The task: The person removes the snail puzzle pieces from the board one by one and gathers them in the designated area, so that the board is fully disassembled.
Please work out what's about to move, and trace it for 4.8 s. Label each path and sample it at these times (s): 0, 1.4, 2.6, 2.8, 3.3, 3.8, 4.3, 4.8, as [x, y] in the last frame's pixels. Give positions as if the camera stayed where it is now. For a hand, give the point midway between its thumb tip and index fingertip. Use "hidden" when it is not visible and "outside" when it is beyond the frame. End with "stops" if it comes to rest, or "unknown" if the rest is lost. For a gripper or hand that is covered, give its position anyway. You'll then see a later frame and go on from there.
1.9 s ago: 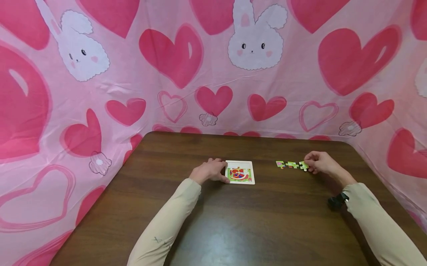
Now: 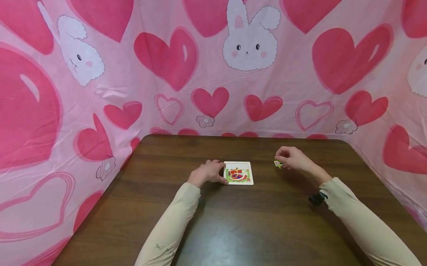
right hand: [278, 160] [239, 167] [232, 174] [232, 174] [232, 174] [231, 172] [231, 174] [236, 170]

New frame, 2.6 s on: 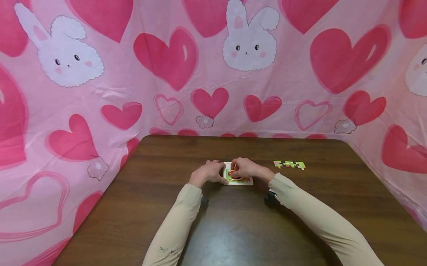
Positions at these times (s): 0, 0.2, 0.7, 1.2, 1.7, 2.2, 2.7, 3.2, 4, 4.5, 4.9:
green and red edge puzzle piece: [230, 173] [229, 173] [229, 173] [230, 172] [230, 172] [236, 168] [249, 166] [266, 166] [281, 171] stops
right hand: [232, 174] [232, 174] [232, 174] [231, 172] [231, 174] [236, 170] [251, 168] [268, 167] [283, 172] [286, 172] [278, 169]

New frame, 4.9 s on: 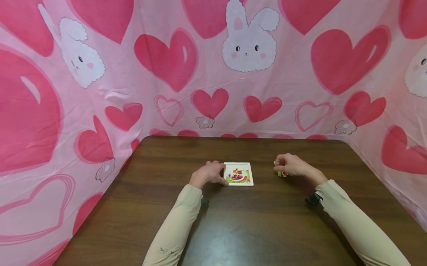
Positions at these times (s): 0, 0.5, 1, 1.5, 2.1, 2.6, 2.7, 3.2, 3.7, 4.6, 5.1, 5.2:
red and yellow center puzzle piece: [238, 173] [238, 173] [238, 173] [238, 173] [238, 173] [238, 171] [238, 170] [239, 167] [251, 166] [277, 166] [288, 169] [290, 170]
right hand: [278, 170] [261, 167] [248, 171] [240, 174] [239, 176] [239, 173] [239, 172] [241, 168] [254, 167] [280, 165] [292, 167] [294, 168]

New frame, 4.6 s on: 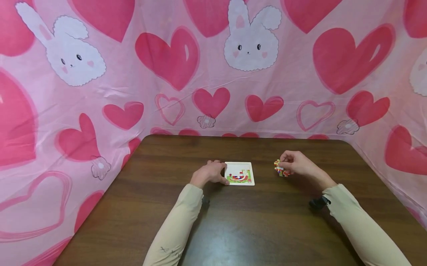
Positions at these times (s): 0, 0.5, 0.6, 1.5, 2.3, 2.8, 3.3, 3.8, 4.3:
red and yellow center puzzle piece: [278, 166] [289, 169] [291, 170] [296, 174] stops
right hand: [281, 165] [294, 167] [295, 168] [298, 173] [283, 165] [266, 166] [256, 169] [250, 173] [248, 176]

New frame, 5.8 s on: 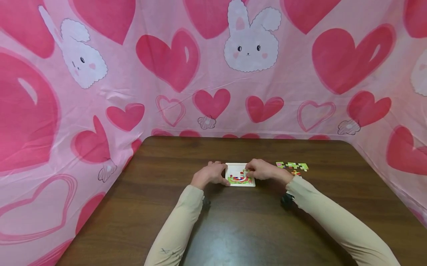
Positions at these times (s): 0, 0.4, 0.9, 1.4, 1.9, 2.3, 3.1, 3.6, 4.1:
white and green edge puzzle piece: [248, 173] [251, 168] [265, 168] [283, 167] [295, 167] [305, 171] [309, 176] stops
right hand: [247, 177] [252, 171] [268, 170] [285, 168] [298, 168] [308, 172] [310, 174] [292, 168] [277, 167]

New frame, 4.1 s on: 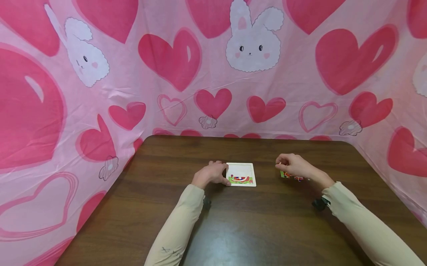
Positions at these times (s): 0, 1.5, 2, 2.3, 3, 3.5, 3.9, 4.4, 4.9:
green and red corner puzzle piece: [233, 180] [233, 180] [233, 180] [232, 180] [232, 179] [233, 178] [243, 175] [258, 174] [275, 175]
right hand: [278, 167] [242, 178] [234, 179] [234, 181] [235, 180] [235, 177] [245, 174] [261, 174] [279, 175]

